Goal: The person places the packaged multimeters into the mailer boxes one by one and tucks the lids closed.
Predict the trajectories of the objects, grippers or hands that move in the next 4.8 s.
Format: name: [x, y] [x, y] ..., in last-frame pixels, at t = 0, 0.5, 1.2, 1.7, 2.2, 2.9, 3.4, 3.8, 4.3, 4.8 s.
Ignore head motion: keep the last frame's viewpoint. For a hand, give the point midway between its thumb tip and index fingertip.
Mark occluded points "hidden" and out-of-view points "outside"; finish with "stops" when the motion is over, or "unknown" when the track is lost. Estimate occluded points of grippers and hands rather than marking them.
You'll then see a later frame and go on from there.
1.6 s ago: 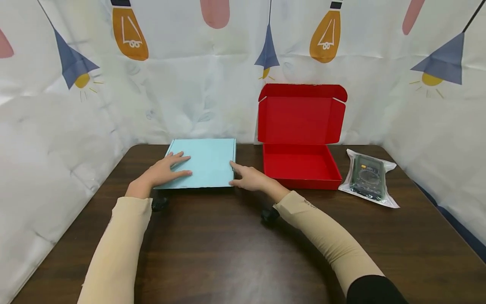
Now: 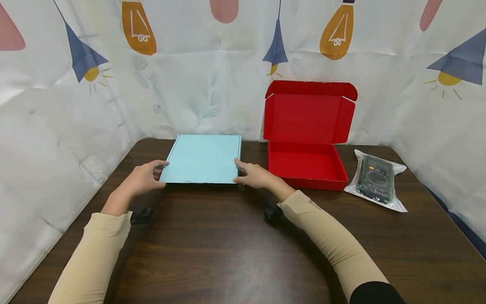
left hand: [157, 175] [156, 174] [157, 174] [160, 176] [161, 174] [177, 164] unknown
right hand: [226, 170] [225, 170] [227, 170] [227, 168] [227, 168] [217, 166] [215, 169] [215, 168] stops

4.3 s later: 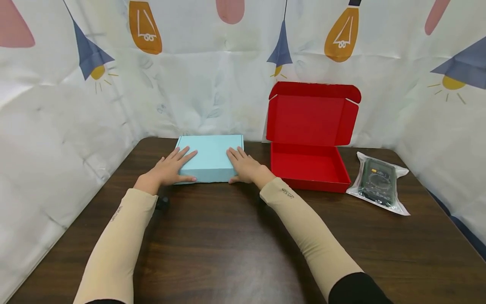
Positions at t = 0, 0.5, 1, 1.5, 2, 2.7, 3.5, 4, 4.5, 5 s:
left hand: [187, 167] [186, 167] [186, 166] [183, 167] [185, 165] [185, 164] [191, 157] [197, 151] [215, 148] [235, 149]
right hand: [219, 167] [221, 166] [221, 165] [222, 166] [224, 166] [224, 165] [221, 168] [233, 162] [267, 150] [311, 140]

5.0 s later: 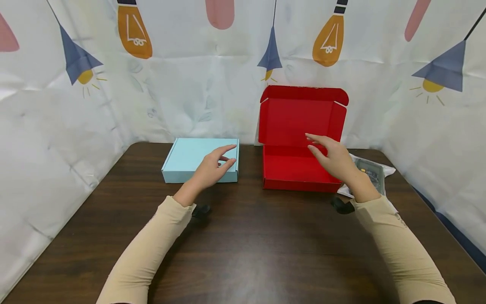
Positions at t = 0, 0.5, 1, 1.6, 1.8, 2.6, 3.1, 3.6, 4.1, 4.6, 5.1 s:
multimeter in plastic bag: [370, 176] [370, 176] [370, 176] [366, 178] [364, 177] [366, 176] [375, 174] [382, 171] [377, 167] [360, 160] [334, 155]
left hand: [228, 153] [246, 153] [253, 158] [255, 157] [258, 160] stops
right hand: [302, 142] [335, 147] [355, 167] [353, 169] [350, 167] [354, 166] [364, 162] [371, 159] [364, 157] [342, 153] [318, 150]

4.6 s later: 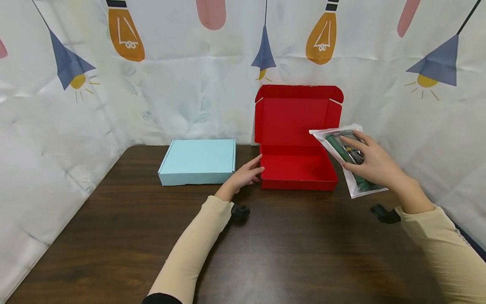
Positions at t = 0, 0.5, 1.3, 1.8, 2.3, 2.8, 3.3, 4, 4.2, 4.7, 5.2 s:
multimeter in plastic bag: [352, 159] [327, 154] [306, 146] [301, 139] [298, 144] [299, 150] [296, 159] [295, 163] [294, 164] [293, 167] [291, 167]
right hand: [338, 151] [314, 148] [293, 149] [291, 149] [288, 154] [288, 156] [285, 165] [284, 167] [282, 168] stops

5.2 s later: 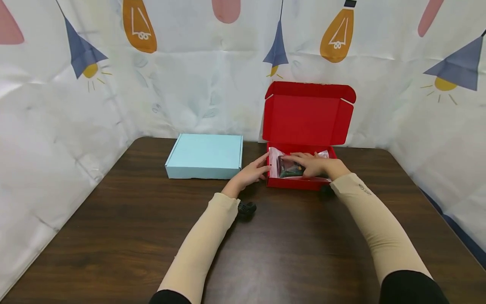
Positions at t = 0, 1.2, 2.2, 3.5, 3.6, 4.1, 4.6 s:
left hand: [264, 159] [261, 158] [257, 148] [260, 128] [261, 129] [262, 136] [260, 141]
right hand: [286, 169] [281, 168] [318, 143] [337, 127] [336, 128] [333, 133] [334, 138]

